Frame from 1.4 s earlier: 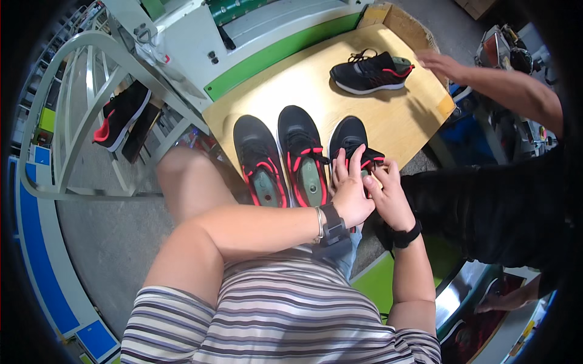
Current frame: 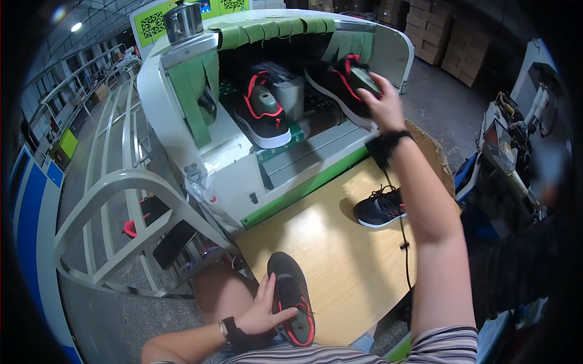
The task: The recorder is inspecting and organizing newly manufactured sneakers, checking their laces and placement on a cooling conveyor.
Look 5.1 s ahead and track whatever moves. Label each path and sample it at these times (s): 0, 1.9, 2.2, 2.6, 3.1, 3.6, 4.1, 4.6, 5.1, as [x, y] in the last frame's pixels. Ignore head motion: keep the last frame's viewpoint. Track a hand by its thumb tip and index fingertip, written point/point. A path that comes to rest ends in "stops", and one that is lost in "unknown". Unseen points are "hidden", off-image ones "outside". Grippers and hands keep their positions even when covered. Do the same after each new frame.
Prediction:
black sneaker with red trim: [346, 89] hidden hidden hidden [302, 66] hidden hidden hidden hidden
black sneaker with red trim: [291, 296] [292, 295] [294, 297] [294, 297] [295, 298] [352, 248] [330, 82] [333, 99] hidden
black sneaker with red trim: [381, 207] [329, 314] [331, 308] [339, 305] [267, 108] [263, 113] [263, 113] [263, 113] hidden
black sneaker with red trim: hidden [381, 208] [381, 208] [381, 208] [381, 208] [381, 208] [381, 208] [370, 241] [333, 302]
left hand: [299, 316]/[277, 274] [294, 301]/[271, 266] [333, 338]/[319, 294] [344, 302]/[339, 277] [297, 111]/[261, 85] [272, 299]/[261, 248] [302, 310]/[290, 271] unknown
right hand: [354, 95]/[368, 74] [332, 334]/[333, 330] [348, 328]/[341, 316] [367, 322]/[368, 311] [303, 321]/[324, 282] [392, 246]/[395, 234] [336, 91]/[349, 64] [373, 256]/[393, 241] [329, 289]/[328, 268]

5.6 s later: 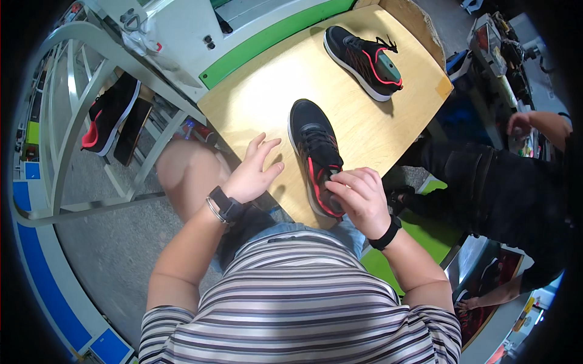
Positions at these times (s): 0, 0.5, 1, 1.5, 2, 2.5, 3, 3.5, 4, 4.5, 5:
black sneaker with red trim: [316, 157] [316, 153] [333, 158] [376, 158] [357, 145] [355, 148] [356, 149] [381, 69] outside stops
black sneaker with red trim: [363, 62] [363, 62] [363, 62] [336, 65] [294, 148] [293, 152] [292, 151] [275, 95] outside stops
black sneaker with red trim: hidden hidden hidden hidden hidden [413, 51] [413, 51] [413, 51] [413, 51] [387, 67] [346, 141]
left hand: [280, 165]/[279, 141] [281, 155]/[278, 127] [385, 51]/[349, 43] [336, 58]/[330, 34] [286, 189]/[283, 140] [292, 168]/[290, 143] [275, 158]/[288, 141] [263, 100]/[255, 65] outside [284, 176]/[278, 131] [294, 194]/[274, 147]
right hand: [342, 193]/[335, 182] [320, 185]/[326, 164] [340, 192]/[350, 150] [365, 200]/[377, 173] [354, 183]/[368, 153] [355, 181]/[367, 151] [353, 185]/[376, 155] [410, 86]/[412, 71] outside [388, 85]/[401, 67] [337, 183]/[361, 142]

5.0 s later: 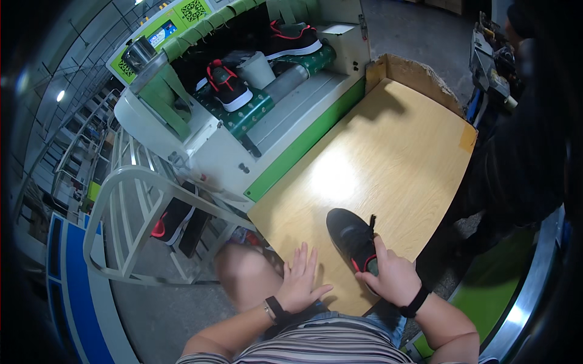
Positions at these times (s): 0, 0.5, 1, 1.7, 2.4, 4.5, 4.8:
black sneaker with red trim: [353, 244] [360, 255] [356, 258] [363, 252] [353, 241] hidden hidden
left hand: [329, 287]/[310, 249] [327, 279]/[311, 243] [322, 278]/[304, 245] [331, 288]/[306, 249] [335, 288]/[311, 252] [123, 244]/[124, 244] [125, 184]/[127, 183]
right hand: [361, 276]/[382, 235] [380, 246]/[364, 230] [374, 265]/[377, 258] [370, 252]/[370, 239] [365, 283]/[380, 246] [170, 252]/[176, 252] [156, 204]/[161, 203]

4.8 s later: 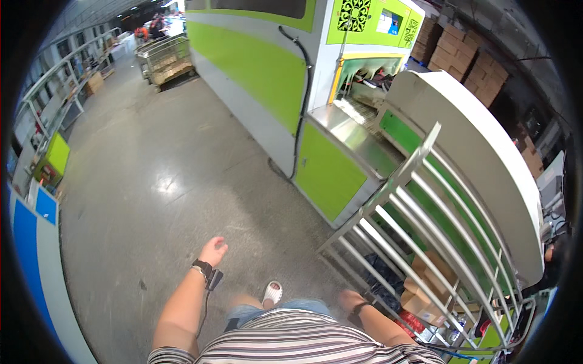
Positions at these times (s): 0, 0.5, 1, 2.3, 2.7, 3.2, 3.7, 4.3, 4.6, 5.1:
left hand: [224, 248]/[219, 240] [356, 100]/[357, 99] [399, 73]/[396, 71] [405, 62]/[401, 55] [331, 150]/[345, 141] [243, 187]/[247, 185] [290, 237]/[300, 230] [385, 312]/[387, 311] [483, 361]/[496, 353] [512, 344]/[518, 328]
right hand: [338, 301]/[338, 298] [340, 173]/[346, 169] [354, 164]/[371, 161] [359, 160]/[372, 158] [307, 226]/[318, 227] [265, 324]/[267, 327] [324, 352]/[324, 352] outside outside outside

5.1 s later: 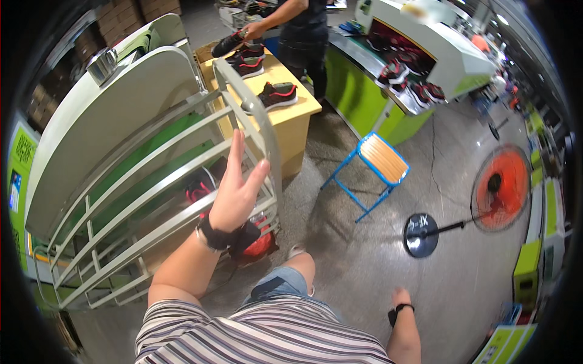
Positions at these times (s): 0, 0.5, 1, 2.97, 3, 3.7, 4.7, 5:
black sneaker with red trim: [271, 96] [271, 96] [271, 93] [263, 105] stops
black sneaker with red trim: [230, 42] [230, 42] [230, 42] [230, 42] [230, 42] [272, 50] stops
grey metal rack trolley: [169, 205] [169, 165] [200, 149] [287, 265] [286, 264] [318, 208] [275, 160] [275, 160]
left hand: [263, 162]/[238, 134] [301, 157]/[291, 142] [316, 134]/[304, 131] [250, 268]/[255, 296] [257, 267]/[261, 295] [337, 208]/[340, 232] [272, 101]/[262, 100] [275, 96]/[265, 96]
right hand: [392, 293]/[396, 291] [378, 189]/[377, 185] [292, 91]/[283, 77] [280, 101]/[268, 93] [281, 102]/[268, 95] [273, 88]/[254, 85] [281, 81]/[277, 83] [275, 82]/[275, 81]

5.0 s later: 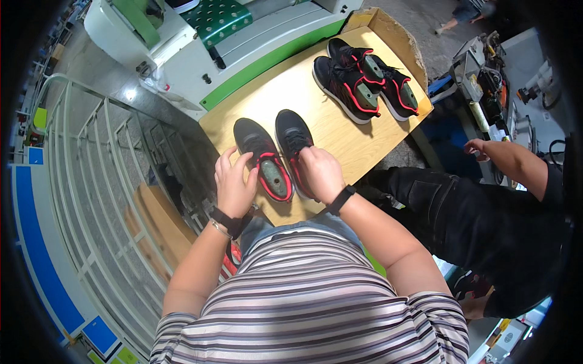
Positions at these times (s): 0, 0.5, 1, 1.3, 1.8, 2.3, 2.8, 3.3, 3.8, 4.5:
black sneaker with red trim: [345, 90] [345, 90] [336, 149] [336, 155] [337, 156] [335, 145] [349, 166] [81, 327] [101, 310] [79, 286]
black sneaker with red trim: [296, 150] [313, 157] [313, 157] [313, 157] [313, 157] [313, 157] [313, 157] [300, 175] [73, 239] [67, 254]
left hand: [256, 171]/[251, 155] [287, 177]/[286, 162] [305, 174]/[305, 157] [297, 182]/[296, 166] [308, 187]/[309, 172] [363, 178]/[330, 144] [352, 170]/[325, 142] [85, 333]/[70, 329] [96, 311]/[89, 313] [135, 255]/[90, 266]
right hand: [302, 160]/[305, 160] [329, 146]/[327, 140] [346, 159]/[357, 156] [341, 131]/[331, 127] [348, 164]/[350, 161] [354, 161]/[352, 150] [354, 161]/[356, 144] [316, 174]/[325, 139] [96, 230]/[64, 190] [280, 150]/[279, 137]

